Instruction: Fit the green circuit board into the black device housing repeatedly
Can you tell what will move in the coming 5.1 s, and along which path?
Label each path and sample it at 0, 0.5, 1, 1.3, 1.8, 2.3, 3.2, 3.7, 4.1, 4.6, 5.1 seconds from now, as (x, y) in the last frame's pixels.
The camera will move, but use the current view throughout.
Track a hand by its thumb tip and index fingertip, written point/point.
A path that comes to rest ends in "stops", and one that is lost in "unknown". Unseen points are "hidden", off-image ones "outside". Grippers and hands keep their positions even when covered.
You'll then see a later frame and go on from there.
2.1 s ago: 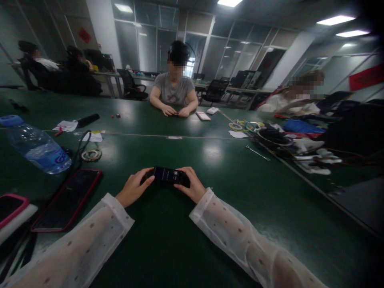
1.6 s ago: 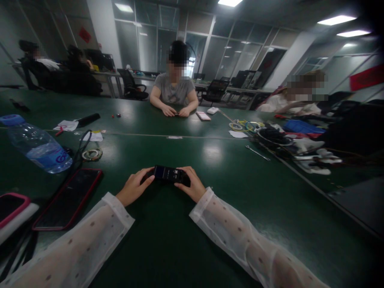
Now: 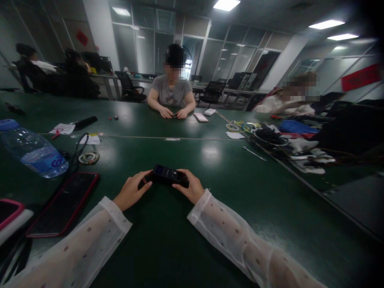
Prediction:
black device housing: (169, 175) (171, 172) (185, 163) (176, 166) (169, 173) (169, 175) stops
right hand: (174, 185)/(177, 172) (176, 182)/(179, 169) (187, 171)/(194, 163) (180, 177)/(187, 165) (174, 183)/(179, 170) (173, 187)/(178, 172) stops

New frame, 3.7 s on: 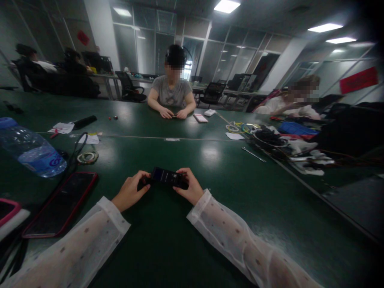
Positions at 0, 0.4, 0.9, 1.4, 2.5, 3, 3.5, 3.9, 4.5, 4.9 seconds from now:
black device housing: (169, 178) (169, 178) (170, 178) (170, 178) (169, 175) (172, 171) (184, 163) (180, 164) (170, 173) (168, 176)
right hand: (176, 188)/(177, 174) (175, 188)/(178, 174) (174, 189)/(178, 175) (174, 188)/(178, 175) (173, 186)/(178, 173) (175, 182)/(182, 169) (185, 172)/(194, 165) (183, 174)/(191, 165) (175, 183)/(180, 169) (173, 186)/(178, 173)

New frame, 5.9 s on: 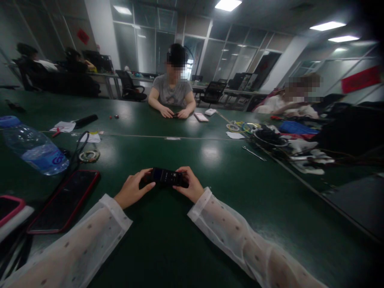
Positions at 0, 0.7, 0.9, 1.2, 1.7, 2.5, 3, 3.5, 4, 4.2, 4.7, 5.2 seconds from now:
black device housing: (169, 178) (170, 177) (170, 177) (169, 177) (170, 177) (169, 175) (170, 172) (171, 172) (181, 164) (174, 166) (170, 172) (170, 174)
right hand: (175, 187)/(177, 173) (174, 186)/(177, 172) (174, 186)/(178, 172) (174, 186)/(178, 172) (175, 186)/(178, 172) (174, 184)/(178, 171) (174, 184)/(178, 168) (175, 182)/(179, 169) (184, 172)/(191, 163) (179, 176)/(185, 164) (175, 183)/(178, 169) (175, 185)/(178, 171)

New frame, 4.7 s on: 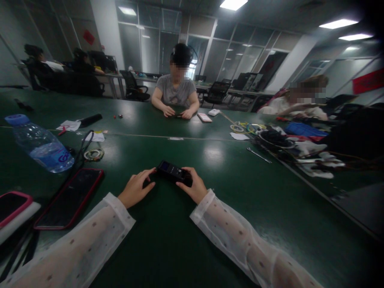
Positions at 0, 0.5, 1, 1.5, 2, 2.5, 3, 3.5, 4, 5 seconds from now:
black device housing: (173, 172) (173, 175) (174, 176) (174, 176) (174, 178) (175, 178) (173, 180) (173, 181) (173, 179) (173, 176)

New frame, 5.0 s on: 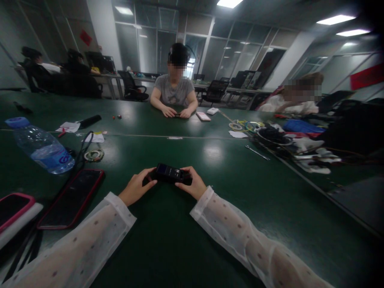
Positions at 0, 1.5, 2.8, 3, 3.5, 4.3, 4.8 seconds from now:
left hand: (156, 180)/(156, 168) (154, 181)/(155, 166) (153, 180)/(156, 176) (153, 180)/(156, 176) (154, 180)/(154, 171) (155, 178)/(156, 168) (156, 179)/(155, 167)

